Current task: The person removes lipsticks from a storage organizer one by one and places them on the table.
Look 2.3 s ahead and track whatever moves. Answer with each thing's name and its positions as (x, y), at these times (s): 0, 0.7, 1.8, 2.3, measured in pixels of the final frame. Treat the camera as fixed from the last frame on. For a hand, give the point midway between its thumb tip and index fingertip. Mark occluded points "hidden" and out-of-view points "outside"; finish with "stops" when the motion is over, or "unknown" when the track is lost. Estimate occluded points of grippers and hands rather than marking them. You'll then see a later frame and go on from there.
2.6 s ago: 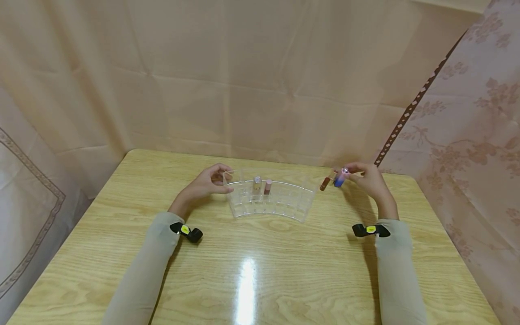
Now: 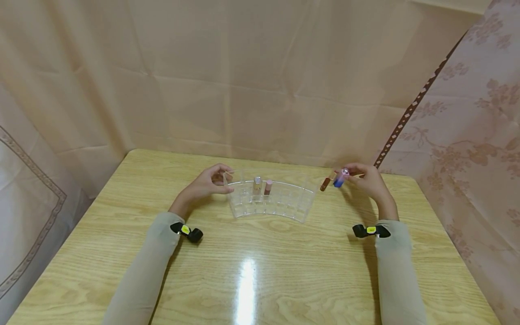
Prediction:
right hand: (345, 173) (345, 171) (348, 156) (342, 151)

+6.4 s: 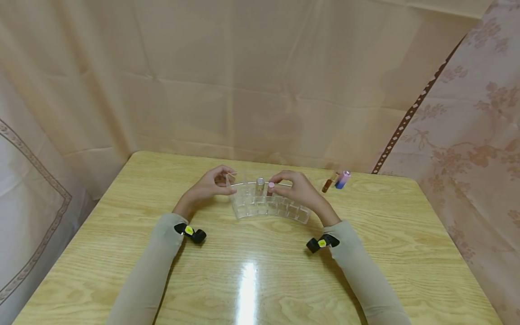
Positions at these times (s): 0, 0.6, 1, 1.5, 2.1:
slim reddish lip gloss with pink cap: (271, 190) (270, 189) (271, 187) (274, 185) (286, 178)
right hand: (270, 187) (270, 186) (271, 184) (274, 183) (287, 177)

